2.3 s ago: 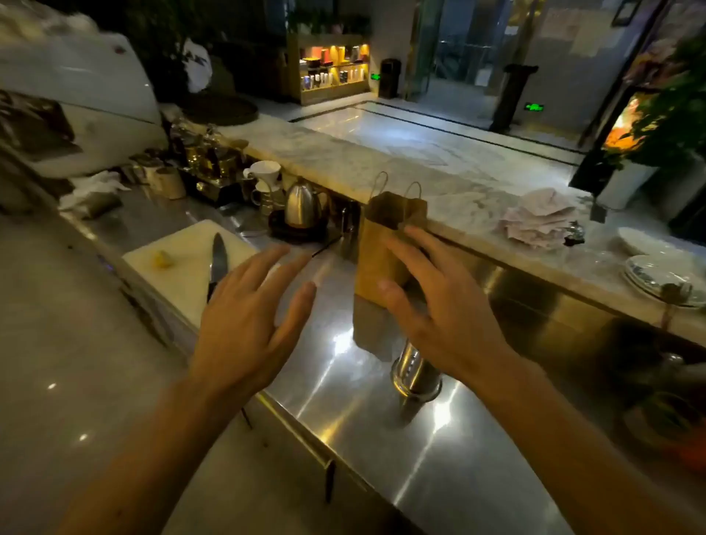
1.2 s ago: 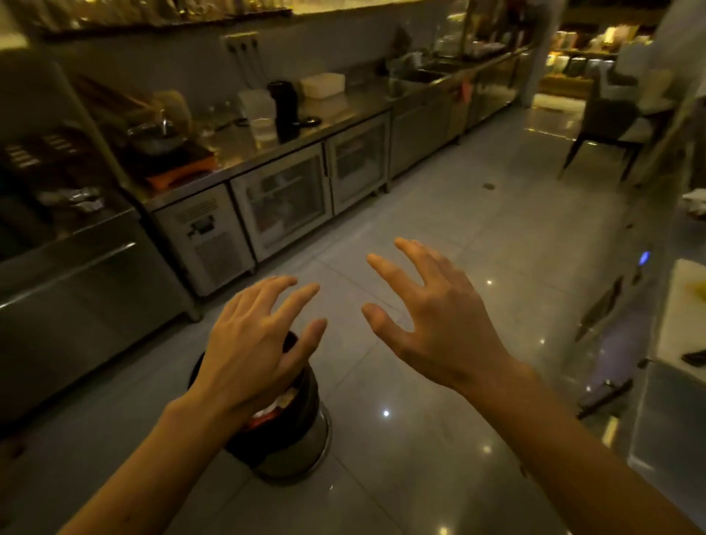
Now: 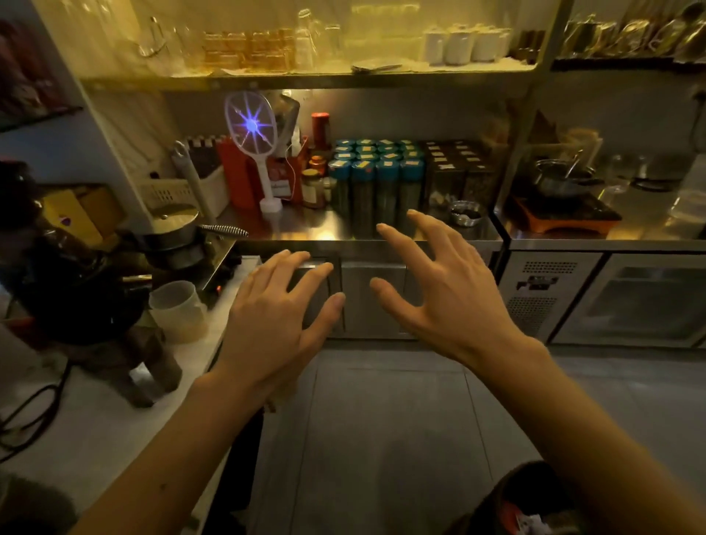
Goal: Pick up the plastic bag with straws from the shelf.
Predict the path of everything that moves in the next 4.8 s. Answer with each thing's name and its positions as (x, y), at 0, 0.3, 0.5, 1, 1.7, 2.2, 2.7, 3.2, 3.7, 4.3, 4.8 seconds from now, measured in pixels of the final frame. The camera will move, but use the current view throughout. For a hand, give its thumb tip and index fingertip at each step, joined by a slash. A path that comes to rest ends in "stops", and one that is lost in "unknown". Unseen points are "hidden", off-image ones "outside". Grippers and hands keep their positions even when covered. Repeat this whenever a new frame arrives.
clear plastic zip bag: (376, 67) (376, 67) (376, 67) (376, 67) (376, 67) (376, 67) (386, 67) (386, 56) (367, 58) (388, 109) (510, 143)
bundle of black straws: hidden hidden hidden (373, 72) (373, 72) (373, 72) (381, 73) (377, 67) (352, 80) (383, 134) (494, 174)
left hand: (339, 287)/(326, 262) (389, 198)/(373, 185) (390, 165)/(376, 154) (354, 115)/(348, 108) (370, 85)/(362, 69) (379, 73)/(373, 57) (376, 73)/(372, 59) (364, 66)/(368, 49) (337, 82)/(339, 66) (362, 137)/(367, 130) (469, 179)/(479, 178)
right hand: (379, 278)/(389, 220) (426, 186)/(433, 144) (425, 156)/(433, 119) (381, 106)/(390, 73) (392, 79)/(399, 52) (402, 73)/(405, 57) (408, 61)/(404, 60) (405, 43)/(405, 37) (385, 42)/(395, 27) (418, 60)/(417, 54) (586, 109)/(604, 101)

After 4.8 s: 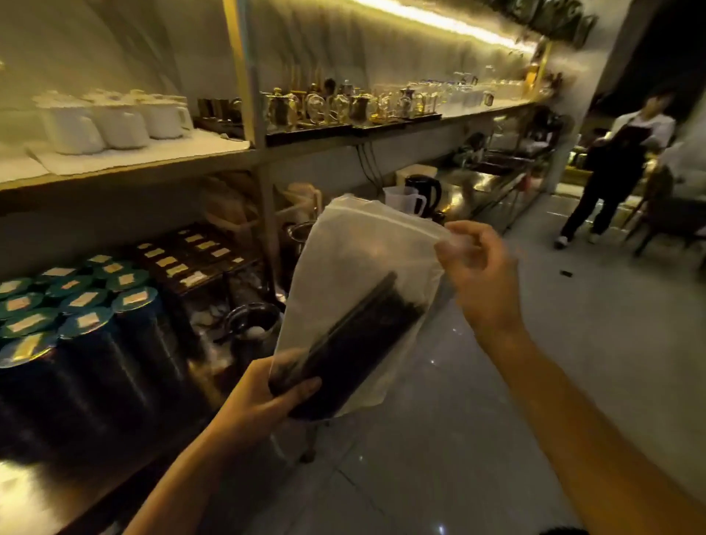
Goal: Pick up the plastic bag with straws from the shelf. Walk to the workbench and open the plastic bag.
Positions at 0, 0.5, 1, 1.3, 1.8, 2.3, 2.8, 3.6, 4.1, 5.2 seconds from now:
clear plastic zip bag: (359, 303) outside outside outside hidden hidden hidden hidden hidden hidden
bundle of black straws: (351, 347) (680, 457) outside outside hidden hidden hidden hidden hidden hidden
left hand: (328, 382)/(336, 366) (605, 466)/(614, 450) outside outside unknown
right hand: (450, 244)/(459, 227) outside outside unknown

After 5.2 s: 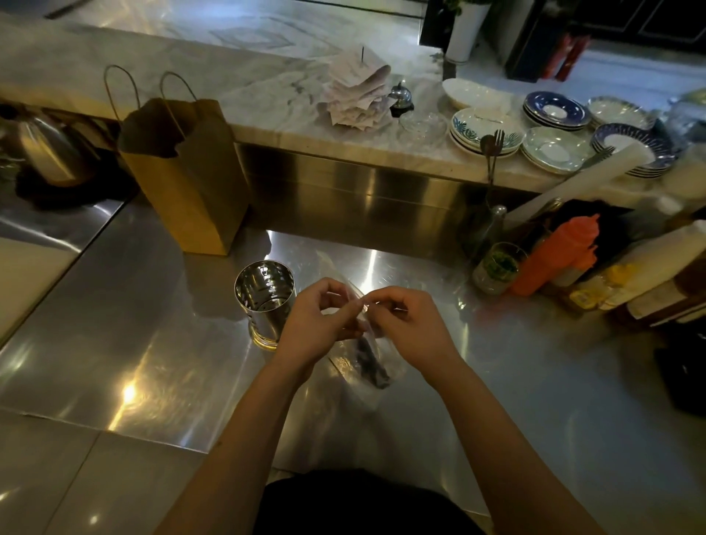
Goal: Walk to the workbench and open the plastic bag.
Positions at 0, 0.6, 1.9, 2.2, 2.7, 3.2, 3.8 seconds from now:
clear plastic zip bag: (364, 347) (372, 336) (384, 316) (383, 316) (378, 325) (386, 316) (395, 335)
bundle of black straws: (370, 362) (375, 354) (381, 327) (381, 326) (381, 351) (389, 329) (401, 339)
left hand: (361, 301)/(354, 300) (353, 308)/(353, 291) (314, 309)/(320, 294) (315, 305)/(316, 291) (350, 316)/(338, 276) (362, 322)/(318, 264) (357, 333)/(356, 320)
right hand: (372, 303)/(362, 299) (392, 301)/(383, 294) (442, 285)/(438, 276) (450, 286)/(446, 276) (403, 295)/(409, 276) (429, 312)/(409, 290) (421, 299)/(413, 288)

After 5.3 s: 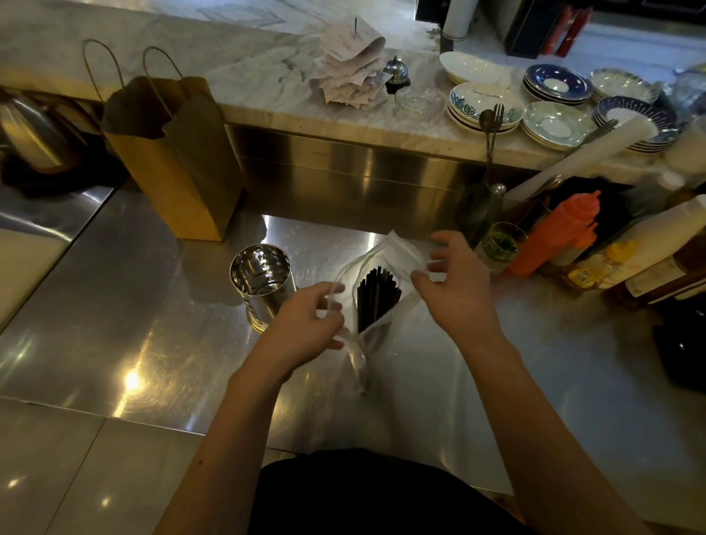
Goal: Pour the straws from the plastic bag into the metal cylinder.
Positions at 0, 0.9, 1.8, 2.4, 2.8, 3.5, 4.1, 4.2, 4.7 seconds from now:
clear plastic zip bag: (377, 300) (369, 331) (351, 349) (347, 344) (320, 302) (305, 285) (307, 259) (310, 253) (320, 249)
bundle of black straws: (376, 298) (370, 348) (359, 377) (347, 377) (330, 333) (332, 320) (323, 301) (328, 290) (332, 291)
left hand: (337, 313)/(347, 287) (357, 328)/(362, 337) (354, 362)/(355, 334) (351, 350)/(352, 324) (321, 304)/(310, 282) (284, 287)/(313, 282) (258, 274)/(287, 273) (263, 275)/(281, 273) (259, 241)/(279, 245)
right hand: (416, 270)/(433, 233) (363, 324)/(369, 313) (347, 342)/(338, 322) (342, 290)/(337, 282) (345, 242)/(338, 237) (312, 238)/(305, 183) (352, 232)/(335, 212) (355, 230)/(339, 206) (356, 244)/(345, 228)

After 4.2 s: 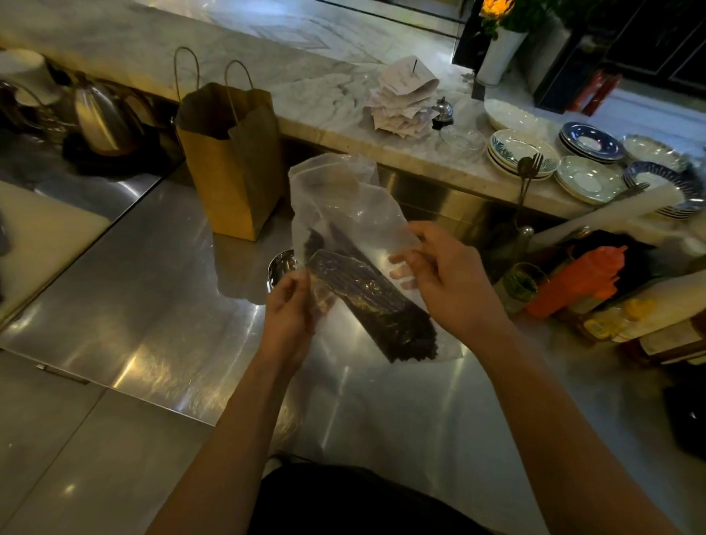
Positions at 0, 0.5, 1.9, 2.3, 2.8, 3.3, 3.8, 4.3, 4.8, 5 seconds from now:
clear plastic zip bag: (359, 265) (369, 262) (337, 263) (354, 267) (363, 292) (346, 318) (353, 331) (405, 315) (409, 311) (400, 302)
bundle of black straws: (370, 301) (374, 303) (341, 302) (331, 307) (334, 312) (309, 329) (308, 334) (367, 323) (385, 335) (373, 326)
left hand: (306, 279)/(324, 279) (310, 247)/(327, 253) (314, 264)/(346, 272) (344, 289)/(348, 281) (344, 311)/(343, 292) (320, 321)/(321, 299) (312, 328)/(319, 303) (380, 327)/(370, 302) (406, 332)/(375, 310) (393, 321)/(367, 301)
right hand: (409, 250)/(397, 225) (406, 262)/(398, 246) (392, 265)/(382, 263) (410, 270)/(404, 247) (419, 238)/(415, 236) (391, 234)/(394, 229) (408, 237)/(399, 235) (485, 236)/(493, 217) (447, 265)/(452, 232) (435, 261)/(439, 248)

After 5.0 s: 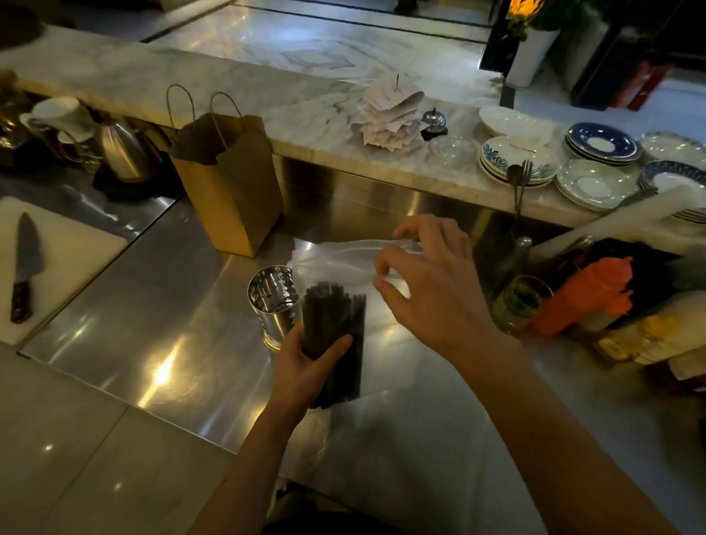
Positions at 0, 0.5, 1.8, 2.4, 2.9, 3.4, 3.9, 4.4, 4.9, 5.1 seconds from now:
clear plastic zip bag: (353, 320) (329, 325) (386, 304) (354, 280) (339, 274) (328, 270) (319, 264) (310, 250) (295, 239) (295, 240)
bundle of black straws: (334, 343) (320, 340) (383, 341) (374, 315) (366, 311) (361, 308) (351, 305) (341, 293) (334, 287) (333, 288)
left hand: (350, 339)/(332, 317) (329, 333)/(324, 313) (345, 329)/(350, 318) (334, 316)/(346, 301) (332, 315)/(345, 303) (330, 312)/(350, 303) (326, 309)/(347, 301) (320, 298)/(342, 290) (313, 289)/(335, 280) (312, 290)/(336, 281)
right hand: (380, 278)/(384, 265) (299, 277)/(287, 251) (418, 366)/(423, 340) (403, 326)/(399, 301) (387, 318)/(384, 289) (378, 307)/(375, 276) (366, 298)/(358, 274) (357, 278)/(355, 257) (346, 259)/(345, 240) (346, 260)/(346, 240)

